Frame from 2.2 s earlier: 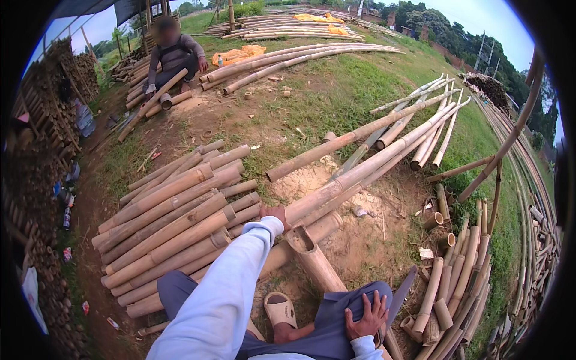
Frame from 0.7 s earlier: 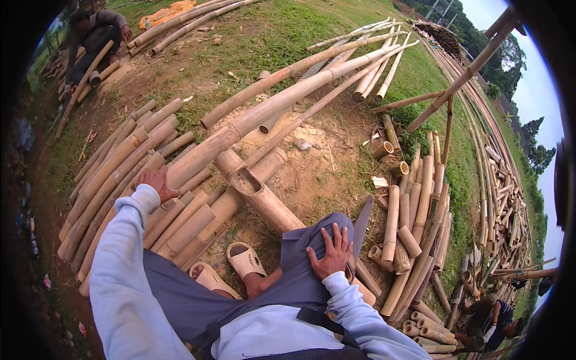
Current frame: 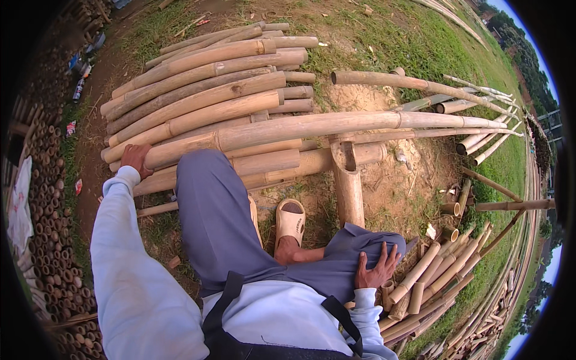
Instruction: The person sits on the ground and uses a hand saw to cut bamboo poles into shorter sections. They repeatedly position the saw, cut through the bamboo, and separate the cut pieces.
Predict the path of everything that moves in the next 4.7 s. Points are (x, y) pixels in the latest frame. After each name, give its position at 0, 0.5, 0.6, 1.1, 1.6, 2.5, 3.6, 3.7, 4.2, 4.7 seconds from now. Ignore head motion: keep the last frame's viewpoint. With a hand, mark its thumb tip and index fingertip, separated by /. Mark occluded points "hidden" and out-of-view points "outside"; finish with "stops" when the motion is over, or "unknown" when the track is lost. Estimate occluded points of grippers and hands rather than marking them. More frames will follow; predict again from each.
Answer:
long thick bamboo pole: (360, 121) (357, 119) (357, 119) (357, 119) (357, 119) (357, 119) (375, 122) (373, 119) (369, 125) (360, 122)
thin bamboo measuring stick: (212, 199) (203, 203) (203, 200) (207, 203) (212, 196) (224, 180) (208, 138) (206, 140) (216, 137) (210, 136)
left hand: (149, 172)/(149, 148) (188, 199)/(187, 190) (193, 196)/(192, 189) (181, 163)/(180, 158) (193, 197)/(192, 193) (211, 187)/(211, 180) (240, 143)/(237, 127) (237, 147)/(231, 127) (261, 127)/(256, 104) (309, 126)/(289, 114)
right hand: (363, 253)/(386, 242) (362, 252)/(384, 241) (364, 255)/(386, 244) (358, 253)/(381, 242) (357, 252)/(382, 239) (298, 180)/(284, 165) (324, 137)/(319, 119) (319, 132)/(315, 115) (312, 133)/(309, 116) (307, 135)/(307, 116)

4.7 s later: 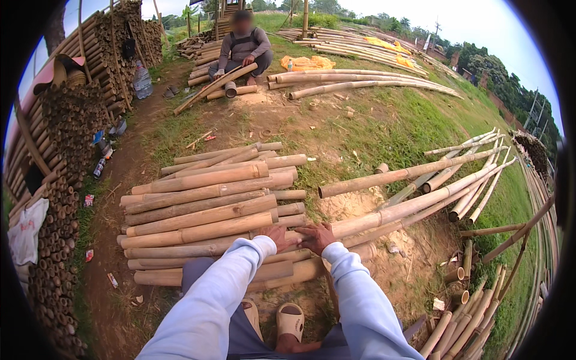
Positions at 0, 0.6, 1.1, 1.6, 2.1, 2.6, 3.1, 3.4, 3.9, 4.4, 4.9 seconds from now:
long thick bamboo pole: (356, 224) (357, 224) (350, 229) (342, 227) (341, 233) (335, 231) stops
thin bamboo measuring stick: (216, 247) (217, 248) (212, 253) (206, 251) (211, 254) (208, 251) (211, 251) (213, 249) (203, 250) stops
hand saw with dark handle: (411, 331) (411, 331) (411, 331) (411, 331) (411, 331) (411, 331) (411, 331) (411, 331) (398, 351) (394, 351) outside
left hand: (299, 239)/(283, 230) (304, 231)/(284, 237) (291, 237)/(268, 246) (286, 253)/(270, 238) (285, 256)/(281, 244) (263, 260)/(253, 247) (266, 261)/(263, 236) (273, 245)/(263, 236) (269, 237)/(262, 239) stops
right hand: (299, 246)/(298, 230) (309, 250)/(307, 229) (296, 255)/(295, 237) (293, 249)/(292, 231) (305, 252)/(301, 232) (283, 255)/(280, 236) (323, 267)/(334, 240) (421, 320)/(423, 319) (377, 354)/(382, 352) (368, 359)/(374, 355) outside

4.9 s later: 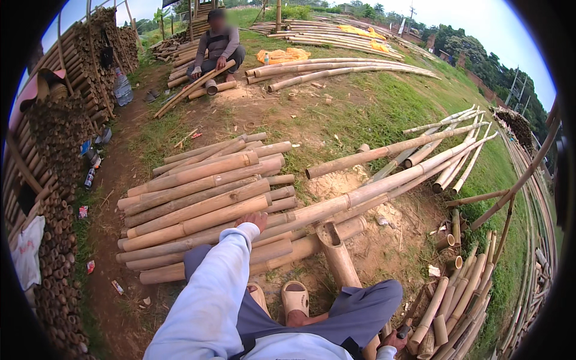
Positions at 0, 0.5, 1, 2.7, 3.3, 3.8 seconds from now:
hand saw with dark handle: (404, 328) (411, 250) (315, 229) (308, 239) (306, 235) (301, 218)
right hand: (393, 330)/(399, 329) (398, 301)/(402, 300) (326, 273)/(331, 272) (321, 277)/(323, 270) (317, 277)/(319, 271) (310, 256)/(313, 253)

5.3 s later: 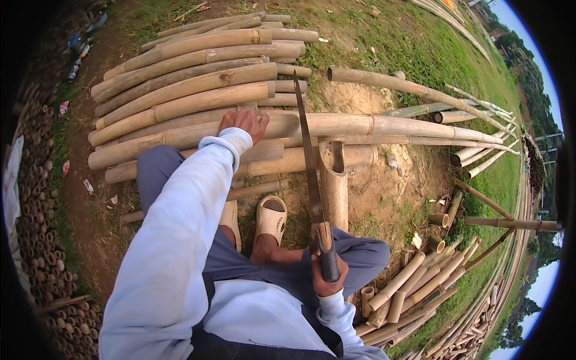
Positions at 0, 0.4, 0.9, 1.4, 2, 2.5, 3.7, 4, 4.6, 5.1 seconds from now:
hand saw with dark handle: (312, 184) (307, 164) (305, 123) (309, 135) (307, 119) (300, 106) (306, 109) stops
right hand: (314, 247)/(319, 233) (308, 233)/(312, 223) (306, 177)/(309, 171) (305, 199)/(309, 198) (307, 185)/(311, 187) (301, 167)/(306, 170) (303, 165)/(307, 162) stops

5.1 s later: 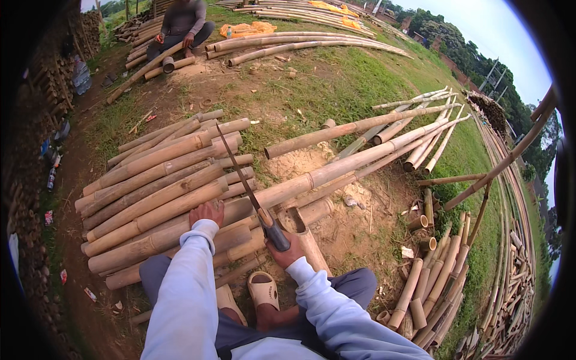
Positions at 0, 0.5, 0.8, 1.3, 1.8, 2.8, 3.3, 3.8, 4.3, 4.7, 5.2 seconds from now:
hand saw with dark handle: (252, 198) (258, 196) (279, 257) (275, 241) (268, 229) (258, 208) (285, 262) (284, 258) (266, 224) (257, 196) (269, 227)
right hand: (265, 241)/(269, 238) (271, 243)/(273, 242) (299, 304)/(298, 294) (293, 293)/(293, 287) (287, 282)/(288, 278) (275, 259)/(277, 256) (306, 313)/(306, 306) (303, 311)/(303, 303) (285, 275)/(286, 271) (271, 244)/(276, 244) (287, 275)/(289, 271)

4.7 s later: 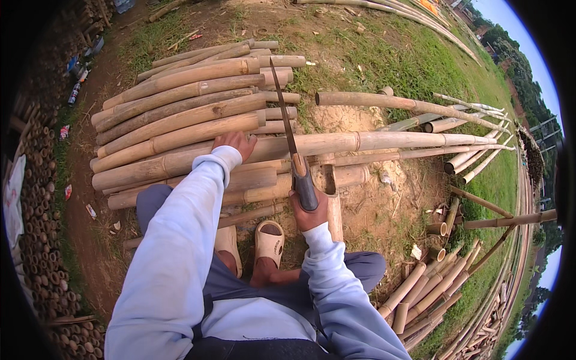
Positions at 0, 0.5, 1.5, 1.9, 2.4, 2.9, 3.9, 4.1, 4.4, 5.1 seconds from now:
hand saw with dark handle: (291, 141) (295, 179) (301, 216) (289, 153) (292, 146) (296, 185) (286, 152) stops
right hand: (293, 198)/(297, 200) (300, 238)/(303, 233) (304, 277)/(307, 265) (292, 211)/(295, 209) (294, 204)/(298, 204) (304, 240)/(307, 237) (289, 211)/(292, 208) (287, 213)/(290, 210) (287, 215)/(292, 213) (288, 214)/(292, 208)

